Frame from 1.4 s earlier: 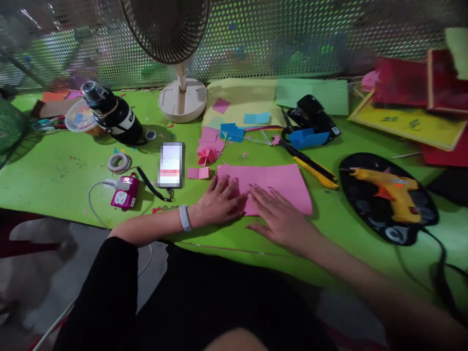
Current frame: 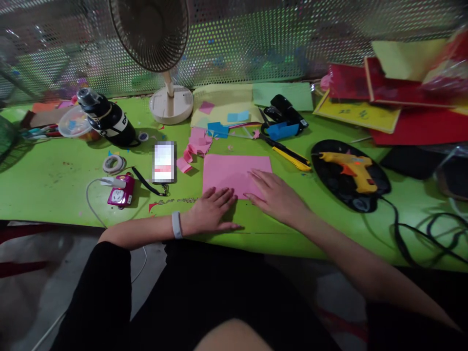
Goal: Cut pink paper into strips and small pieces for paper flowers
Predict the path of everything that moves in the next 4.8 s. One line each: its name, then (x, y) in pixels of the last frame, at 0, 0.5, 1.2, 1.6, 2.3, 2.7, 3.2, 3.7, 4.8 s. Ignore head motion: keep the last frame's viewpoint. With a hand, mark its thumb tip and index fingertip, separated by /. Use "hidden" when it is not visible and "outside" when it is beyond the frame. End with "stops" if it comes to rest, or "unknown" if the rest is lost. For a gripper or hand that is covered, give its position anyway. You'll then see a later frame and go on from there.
large pink paper sheet: (236, 176) (238, 189) (220, 174) (218, 172) (219, 170) (217, 170) (218, 171) (220, 170) hidden
yellow and black utility knife: (290, 155) (290, 155) (290, 155) (290, 155) (290, 155) (290, 155) (290, 155) (283, 147) (294, 195)
small folded pink paper piece: (184, 166) (183, 165) (208, 107) stops
pink paper flower: (192, 151) (187, 156) (211, 119) stops
left hand: (239, 230)/(236, 196) (234, 241)/(235, 207) (217, 221)/(218, 193) (215, 217)/(218, 191) (217, 199)/(217, 187) (223, 193)/(212, 201) (195, 193)/(180, 205) (210, 193)/(209, 188) unknown
right hand: (247, 195)/(247, 171) (181, 170)/(178, 166) (212, 159)/(215, 163) (212, 197)/(230, 196) (234, 192)/(250, 193) (222, 197)/(239, 194) (225, 197)/(241, 194) (275, 150)/(280, 143) (288, 200)/(283, 189)

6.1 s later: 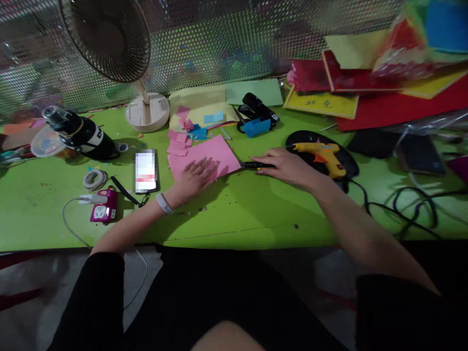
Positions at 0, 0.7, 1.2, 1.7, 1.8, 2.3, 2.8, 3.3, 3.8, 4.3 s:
yellow and black utility knife: (259, 166) (259, 168) (257, 174) (245, 175) (245, 178) (235, 180) (222, 182) (213, 187) (201, 188) (200, 187)
left hand: (213, 181)/(217, 164) (202, 175)/(210, 160) (202, 171)/(208, 160) (202, 171)/(208, 160) (202, 171)/(208, 160) (204, 171)/(209, 160) (201, 171)/(209, 162) (201, 172)/(208, 163) (200, 173)/(208, 164) (201, 176)/(208, 163)
right hand: (256, 169)/(248, 160) (257, 173)/(251, 164) (254, 178)/(249, 173) (244, 180)/(238, 175) (243, 181)/(237, 176) (233, 184)/(228, 178) (225, 188)/(219, 184) (216, 191)/(211, 187) (205, 193)/(202, 189) (203, 192)/(201, 186)

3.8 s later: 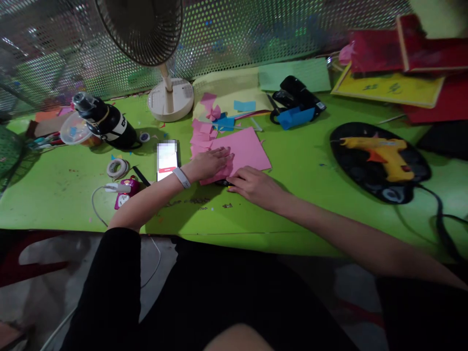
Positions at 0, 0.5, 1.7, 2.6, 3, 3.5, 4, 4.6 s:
large pink paper sheet: (233, 155) (231, 155) (231, 163) (233, 168) (232, 168) (232, 165) (231, 163) (236, 159)
yellow and black utility knife: (225, 182) (224, 182) (280, 113) (288, 121) stops
left hand: (223, 166)/(233, 156) (224, 169)/(232, 156) (222, 178)/(236, 164) (222, 198)/(220, 171) (222, 190)/(221, 170) (222, 189)/(222, 175) (222, 187)/(221, 173) (207, 172)/(212, 160)
right hand: (229, 188)/(225, 183) (226, 187)/(224, 180) (271, 119)/(275, 113) (248, 187)/(237, 176) (245, 195)/(235, 174) (247, 181)/(234, 175) (251, 180)/(241, 179) (255, 176)/(253, 178)

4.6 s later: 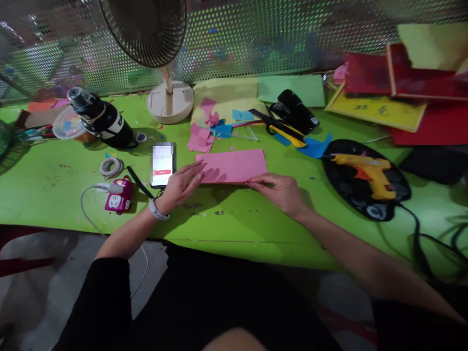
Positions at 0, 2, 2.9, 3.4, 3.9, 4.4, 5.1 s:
large pink paper sheet: (231, 167) (233, 186) (233, 183) (233, 183) (235, 173) stops
left hand: (202, 178)/(208, 166) (205, 182)/(219, 183) unknown
right hand: (249, 184)/(248, 186) (242, 190)/(245, 191) (249, 189)/(247, 190) (249, 189)/(250, 185) (263, 171)/(265, 162) (264, 169)/(264, 164) (259, 171)/(265, 150)

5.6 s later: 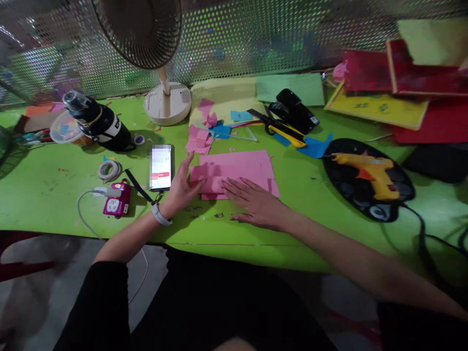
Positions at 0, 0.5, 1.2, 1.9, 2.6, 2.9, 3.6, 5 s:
left hand: (205, 178)/(196, 150) (228, 231)/(225, 187) (228, 231)/(225, 189) (229, 234)/(225, 193) (222, 217)/(215, 184) (228, 236)/(222, 197) (227, 234)/(222, 195) (211, 206)/(209, 186)
right hand: (230, 218)/(221, 189) (232, 218)/(224, 189) (231, 219)/(221, 189) (234, 221)/(225, 192) (233, 218)/(223, 192) (234, 218)/(224, 193) (231, 217)/(220, 193) (233, 190)/(249, 197)

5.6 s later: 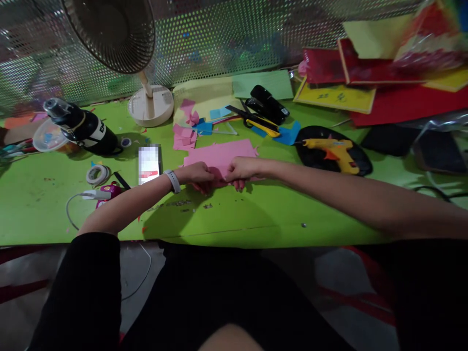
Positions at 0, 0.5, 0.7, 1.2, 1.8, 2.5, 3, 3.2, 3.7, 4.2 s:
yellow and black utility knife: (260, 122) (260, 122) (260, 122) (260, 122) (244, 117) (279, 161) (273, 174) (273, 175) (271, 178) (263, 179)
left hand: (216, 182)/(212, 192) (221, 183)/(211, 188) (220, 183)/(210, 187) (192, 186)/(180, 199) (217, 193)/(216, 171) (224, 207)/(226, 175) (233, 206)/(236, 173) stops
right hand: (219, 185)/(231, 185) (242, 175)/(257, 176) (217, 186)/(231, 182) (218, 184)/(233, 183) (239, 128)/(238, 122) (275, 166)/(272, 160) (274, 179)/(266, 172) (272, 179)/(264, 174) (269, 182)/(261, 177) (264, 183)/(257, 178)

